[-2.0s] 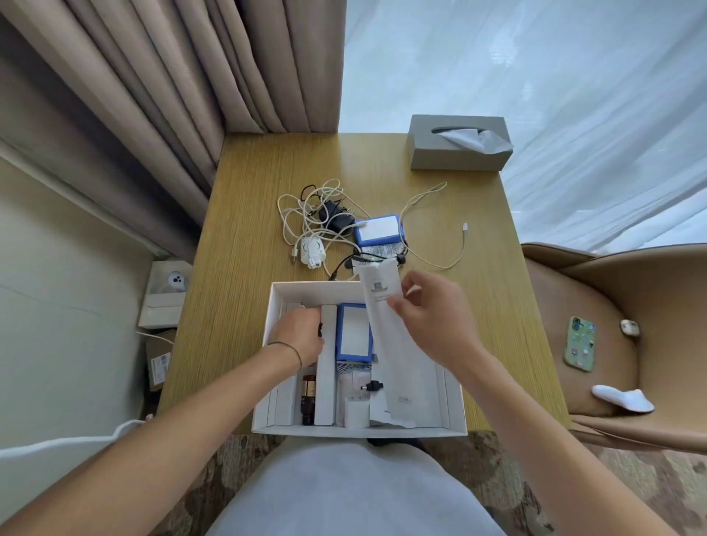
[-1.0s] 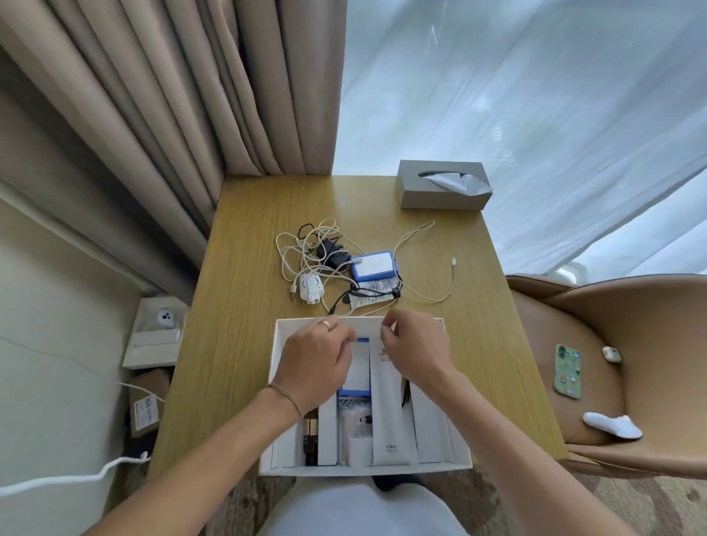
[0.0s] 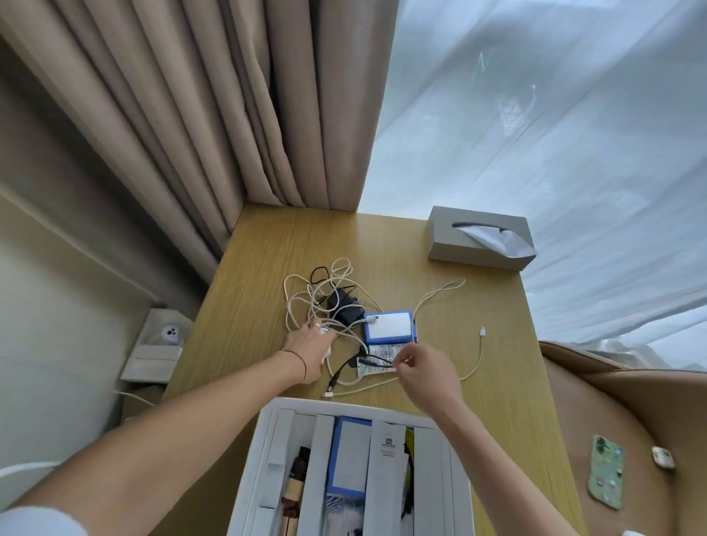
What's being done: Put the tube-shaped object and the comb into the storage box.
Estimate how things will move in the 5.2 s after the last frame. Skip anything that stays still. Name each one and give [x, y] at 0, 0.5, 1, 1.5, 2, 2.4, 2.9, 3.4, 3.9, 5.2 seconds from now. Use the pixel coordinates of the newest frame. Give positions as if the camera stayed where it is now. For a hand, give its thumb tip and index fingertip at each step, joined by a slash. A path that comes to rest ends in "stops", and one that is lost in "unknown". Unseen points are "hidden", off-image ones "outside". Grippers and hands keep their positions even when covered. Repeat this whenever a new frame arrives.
small white bottle: [325, 343] [328, 334] [305, 401] [325, 461] [314, 445] hidden hidden hidden [302, 460] [302, 460]
blue charger with black cord: [389, 327] [389, 327] [378, 330] [383, 317] [401, 326] [427, 376] [402, 500] [392, 471] [396, 467] [399, 462]
left hand: [313, 366]/[329, 335] [338, 322]/[337, 321] [315, 357]/[317, 394] [327, 474]/[318, 436] [320, 460]/[314, 422] [288, 389]/[339, 407] [332, 424]/[336, 454] [335, 474]/[335, 505] [347, 479]/[345, 498] [371, 414]/[387, 417]
right hand: [401, 359]/[394, 362] [409, 335]/[396, 327] [395, 340]/[384, 312] [375, 345]/[390, 306] [383, 363]/[404, 307] [394, 415]/[417, 330] [372, 504]/[404, 469] [370, 459]/[412, 451] [401, 463]/[419, 439] [420, 364]/[413, 365]

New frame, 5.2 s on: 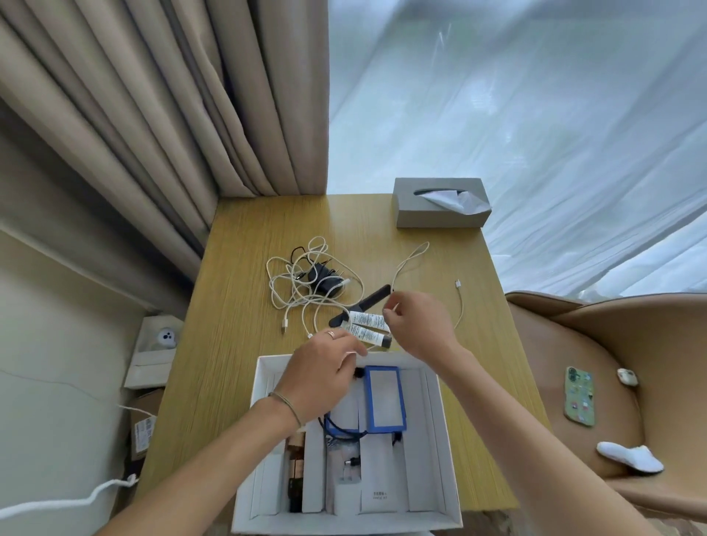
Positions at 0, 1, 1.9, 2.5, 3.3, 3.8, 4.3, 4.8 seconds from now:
white tube with black cap: [368, 319] [383, 296] [412, 309] [403, 349] [332, 464] [321, 470] stops
white tube with black cap: [367, 335] [372, 333] [388, 306] [362, 301] [289, 375] [299, 452] [300, 483] [298, 468]
left hand: [350, 351]/[364, 352] [357, 314]/[365, 319] [387, 309]/[384, 304] [365, 297]/[362, 310] [286, 388]/[282, 354] [303, 448]/[297, 420] [308, 443]/[300, 420] [325, 398]/[322, 391]
right hand: [389, 307]/[384, 310] [378, 297]/[385, 300] [412, 311]/[401, 305] [388, 319]/[381, 350] [315, 455]/[337, 462] [316, 449]/[339, 457] [338, 442]/[340, 455] [346, 397]/[341, 405]

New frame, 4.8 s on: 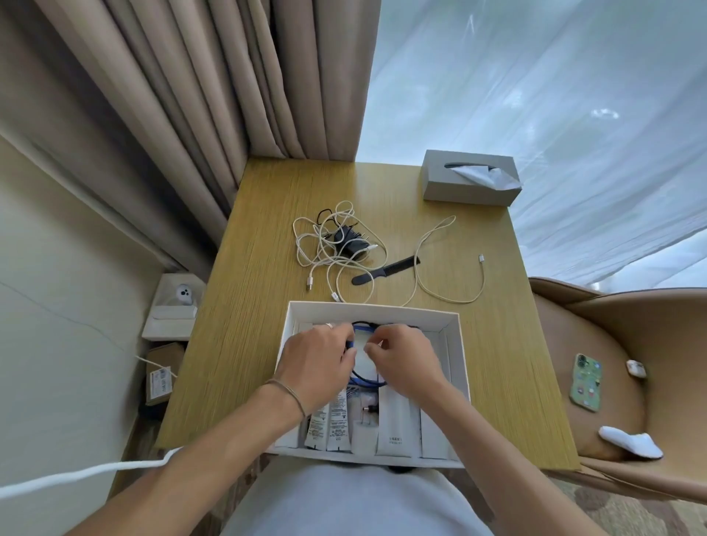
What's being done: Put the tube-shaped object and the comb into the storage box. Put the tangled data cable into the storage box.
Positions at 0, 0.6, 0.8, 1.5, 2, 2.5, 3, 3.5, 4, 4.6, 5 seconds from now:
black comb: [387, 270] [387, 270] [376, 274] [378, 272] [419, 264] [449, 230] [412, 317] [363, 392] [385, 413] stops
white data cable: [331, 250] [331, 250] [331, 250] [331, 250] [331, 250] [331, 250] [355, 252] [359, 242] [330, 183] [286, 202] [306, 182]
left hand: [355, 342]/[351, 337] [356, 268]/[360, 264] [349, 269]/[354, 267] [337, 278]/[343, 279] [374, 292]/[356, 292] [375, 293]/[367, 299] [371, 262]/[365, 275] [361, 227]/[363, 236] [353, 136]/[355, 129] [209, 98]/[182, 73] [219, 114]/[207, 93]
right hand: [373, 344]/[367, 352] [405, 261]/[398, 269] [395, 263]/[392, 263] [387, 277]/[382, 253] [415, 261]/[407, 234] [443, 237]/[440, 231] [407, 323]/[403, 327] [375, 380]/[364, 388] [324, 253]/[354, 177] [368, 231]/[369, 241] [403, 185]/[382, 216]

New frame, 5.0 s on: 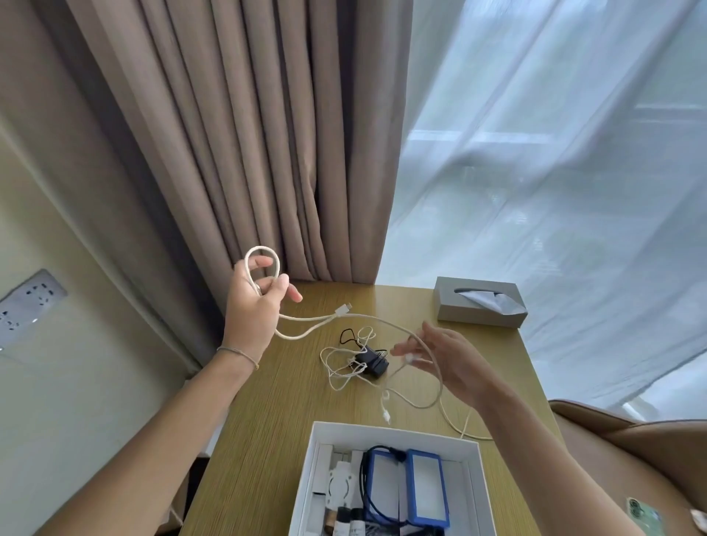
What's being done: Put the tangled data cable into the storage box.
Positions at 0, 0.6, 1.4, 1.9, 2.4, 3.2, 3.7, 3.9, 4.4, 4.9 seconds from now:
white data cable: [337, 316] [367, 321] [357, 338] [359, 395] [376, 443] outside outside outside outside [400, 517]
left hand: [281, 276]/[276, 264] [383, 307]/[362, 343] [374, 334]/[370, 338] [387, 372]/[373, 381] [398, 454]/[391, 402] outside/[364, 512] outside outside [353, 533]/outside [370, 449]/[372, 453]
right hand: [416, 328]/[399, 349] [377, 335]/[373, 343] [374, 372]/[375, 389] [375, 407]/[391, 353] [386, 481]/[376, 488] outside outside/[396, 510] [444, 533]/[434, 525] [434, 509]/[426, 517] [407, 428]/[419, 423]

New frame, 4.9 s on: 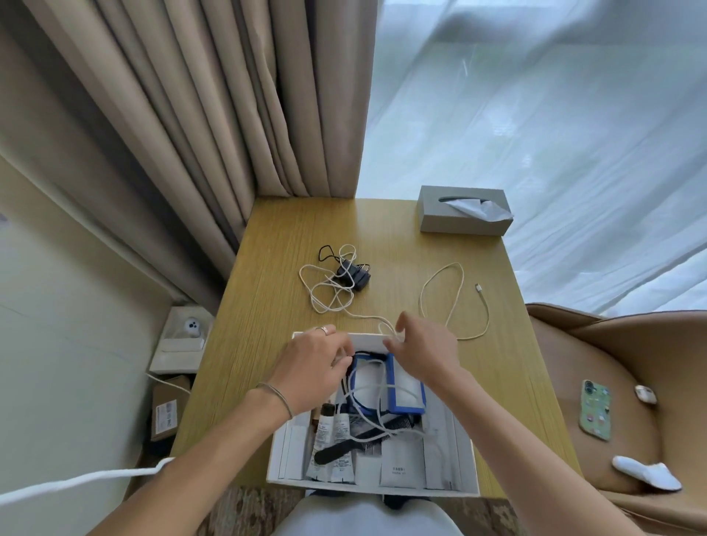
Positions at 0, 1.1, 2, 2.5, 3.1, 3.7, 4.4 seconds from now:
long tangled white data cable: [331, 287] [351, 275] [307, 287] [334, 288] [364, 295] [317, 294] [361, 280]
left hand: [349, 352]/[351, 354] [337, 215]/[364, 235] [262, 217]/[283, 242] [240, 240]/[243, 257] [360, 266]/[345, 307] [201, 206]/[209, 225] [386, 292]/[369, 311]
right hand: [386, 331]/[399, 327] [370, 279]/[357, 290] [314, 288]/[310, 312] [399, 280]/[396, 299] [354, 283]/[367, 298] [415, 281]/[409, 298] [361, 236]/[349, 254]

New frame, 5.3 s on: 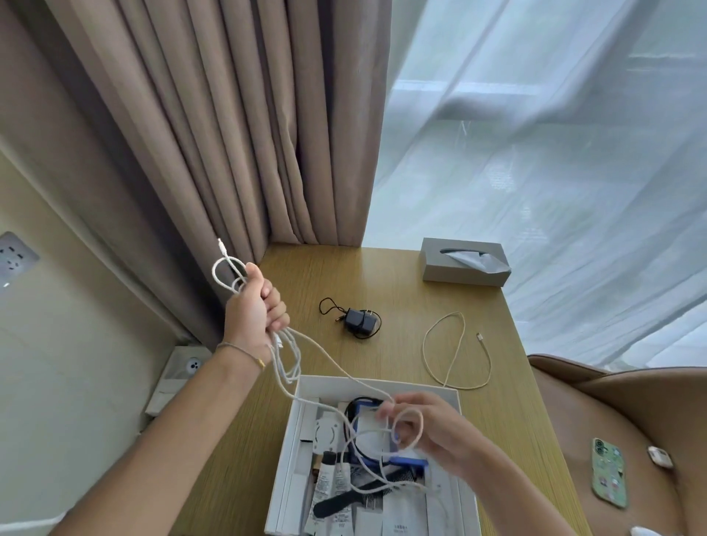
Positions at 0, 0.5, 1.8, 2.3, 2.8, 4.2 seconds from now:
long tangled white data cable: [293, 359] [375, 379] [343, 412] [387, 437] [375, 450] [385, 456]
thin cream charging cable: [456, 354] [456, 354] [456, 354] [456, 354] [456, 354] [571, 337]
left hand: [251, 261]/[266, 294] [367, 359]/[382, 390] [324, 344]/[329, 371] [378, 441]/[381, 429] [408, 489]/[400, 434] [417, 359]/[426, 360]
right hand: [383, 412]/[375, 423] [417, 335]/[405, 330] [376, 429]/[364, 430] [429, 448]/[414, 437] [448, 426]/[434, 419] [449, 373]/[452, 381]

